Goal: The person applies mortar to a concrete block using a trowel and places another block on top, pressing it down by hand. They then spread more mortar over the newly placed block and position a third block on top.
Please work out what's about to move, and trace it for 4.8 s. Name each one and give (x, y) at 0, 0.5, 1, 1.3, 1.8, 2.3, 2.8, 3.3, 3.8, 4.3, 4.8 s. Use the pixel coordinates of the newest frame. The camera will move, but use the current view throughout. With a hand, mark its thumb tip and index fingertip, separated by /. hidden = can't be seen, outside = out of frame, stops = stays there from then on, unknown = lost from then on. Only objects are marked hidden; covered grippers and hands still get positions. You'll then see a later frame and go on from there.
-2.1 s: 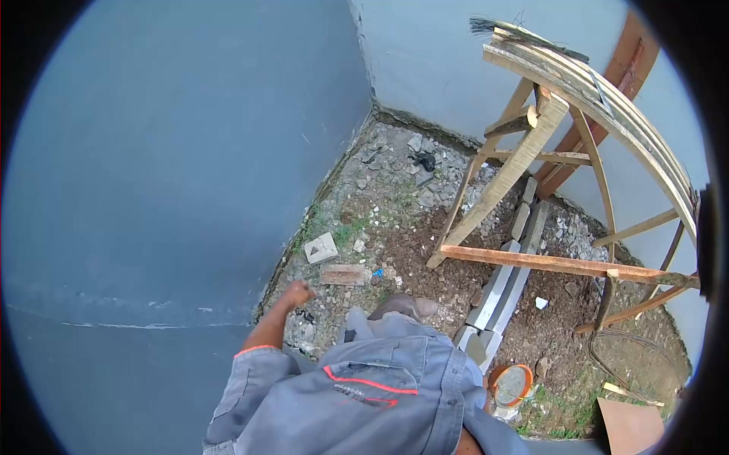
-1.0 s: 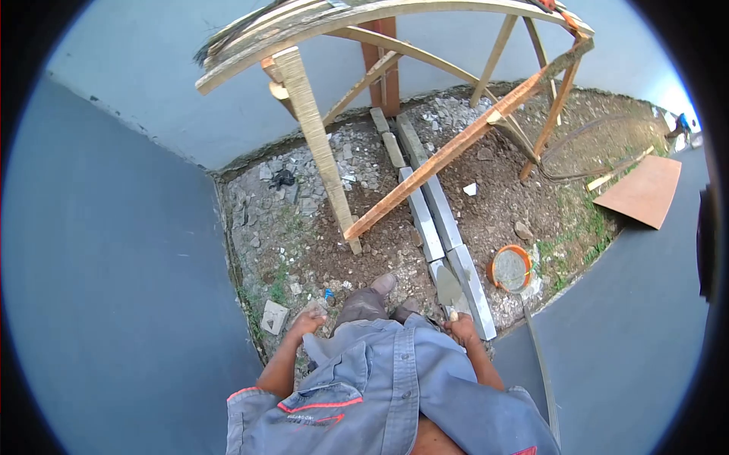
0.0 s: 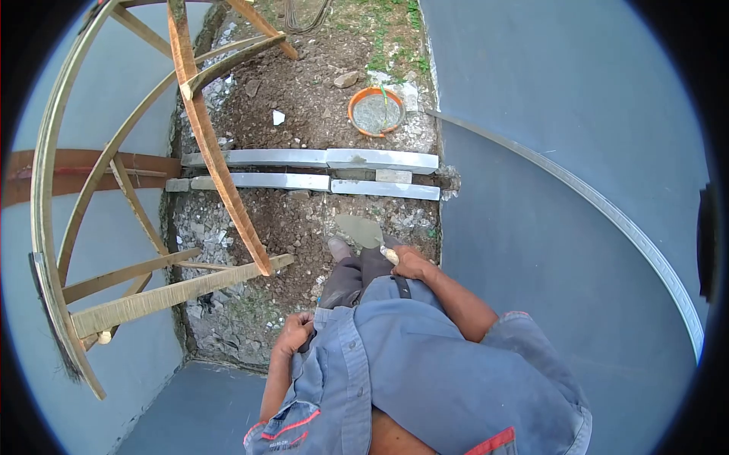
steel trowel with wooden handle: (368, 237) (357, 236) (359, 239) (369, 237) (379, 234) (368, 260) (397, 186) (400, 175) (386, 174) (373, 176) (400, 230)
left hand: (313, 326)/(317, 327) (299, 321)/(303, 321) (302, 316)/(308, 313) (318, 308)/(322, 306) (334, 306)/(338, 305) (335, 332)/(341, 329) (244, 250)/(224, 245) (236, 214)/(230, 215) stops
right hand: (393, 273)/(397, 259) (380, 277)/(381, 264) (384, 279)/(387, 265) (399, 272)/(401, 261) (417, 263)/(414, 254) (406, 285)/(402, 276) (406, 212)/(413, 205) (403, 198)/(410, 194) (387, 191)/(391, 186) (384, 195)/(386, 187) (405, 232)/(411, 223)

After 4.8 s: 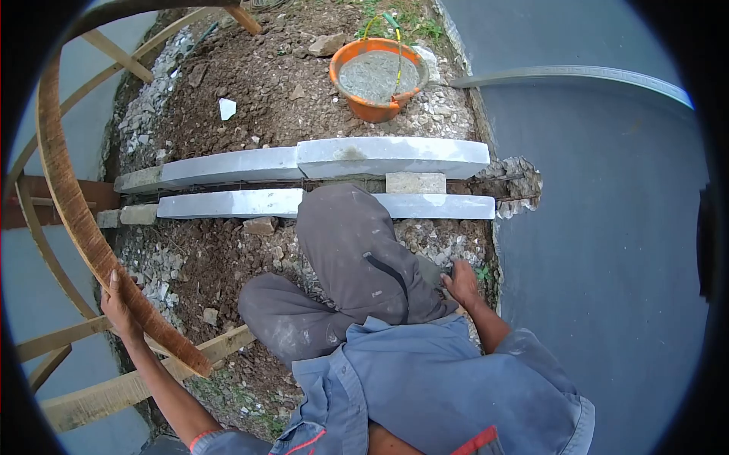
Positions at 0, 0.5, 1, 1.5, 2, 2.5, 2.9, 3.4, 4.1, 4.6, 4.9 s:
steel trowel with wooden handle: (433, 274) (436, 276) (436, 276) (436, 276) (436, 276) (436, 276) (437, 277) (454, 107) (389, 83) (387, 81) (393, 58)
right hand: (444, 278)/(453, 262) (418, 221)/(420, 192) (414, 174)/(411, 134) (404, 169)/(396, 138) (403, 166)/(397, 137) (451, 279)/(461, 273) (448, 298)/(450, 289) (452, 146)/(458, 138) (407, 82)/(411, 84) (404, 89)/(403, 86) (411, 80)/(414, 74)

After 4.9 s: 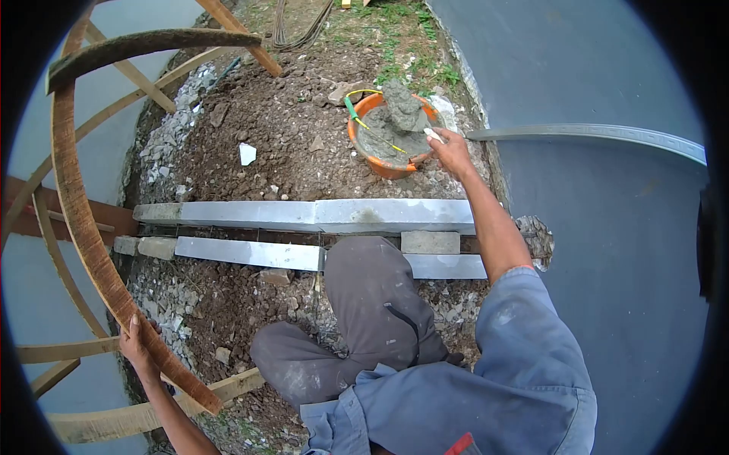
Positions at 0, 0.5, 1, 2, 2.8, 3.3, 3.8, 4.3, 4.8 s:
steel trowel with wooden handle: (411, 117) (487, 204) (496, 261) (406, 135) (409, 129) (490, 199) (514, 259) (477, 178) (410, 135)
right hand: (428, 142)/(432, 134) (507, 235)/(508, 222) (513, 269)/(508, 260) (424, 144)/(423, 137) (428, 160)/(431, 148) (505, 245)/(509, 228) (520, 281)/(514, 276) (494, 215)/(502, 192) (426, 144)/(428, 142)

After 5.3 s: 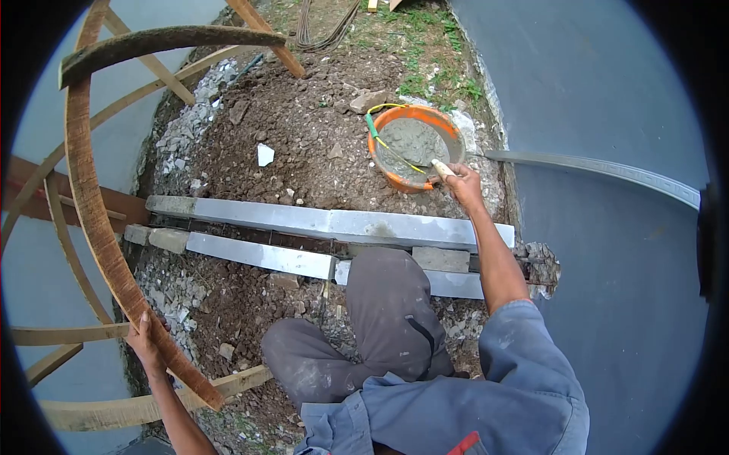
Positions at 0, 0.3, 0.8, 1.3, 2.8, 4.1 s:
steel trowel with wooden handle: (424, 154) (448, 143) (519, 252) (523, 246) (425, 151) (508, 192)
right hand: (444, 176)/(443, 167) (463, 181)/(467, 169) (518, 299)/(524, 285) (524, 280)/(520, 276) (444, 179)/(444, 168) (514, 234)/(511, 228)

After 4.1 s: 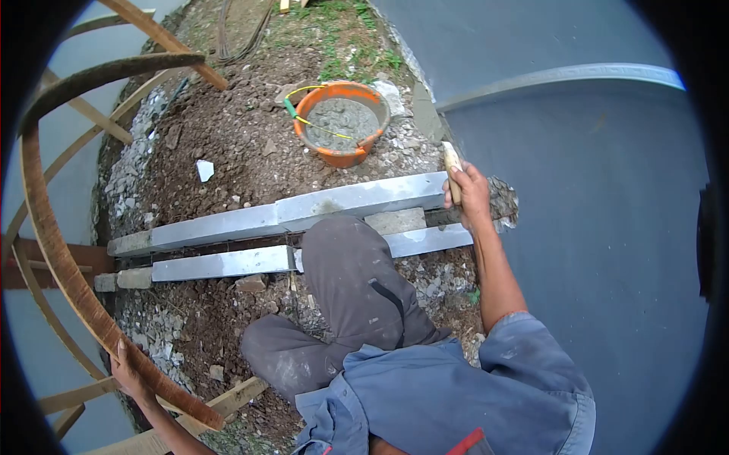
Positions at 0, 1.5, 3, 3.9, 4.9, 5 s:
steel trowel with wooden handle: (435, 130) (345, 126) (444, 135) (337, 126) (405, 135) (423, 157)
right hand: (454, 167)/(450, 164) (367, 135)/(367, 130) (457, 179)/(452, 178) (353, 132)/(356, 131) (438, 170)/(436, 157) (451, 196)/(450, 182)

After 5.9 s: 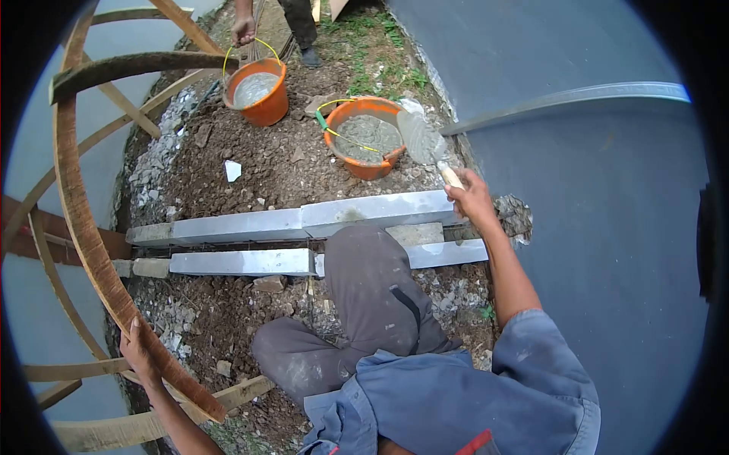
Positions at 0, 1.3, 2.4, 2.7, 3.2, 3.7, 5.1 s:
steel trowel with wooden handle: (431, 149) (374, 134) (486, 231) (464, 203) (446, 258) (444, 180) (372, 137)
right hand: (448, 186)/(451, 175) (398, 147)/(394, 144) (491, 250)/(480, 249) (473, 235)/(470, 234) (467, 282)/(466, 277) (452, 227)/(454, 223) (388, 140)/(393, 136)

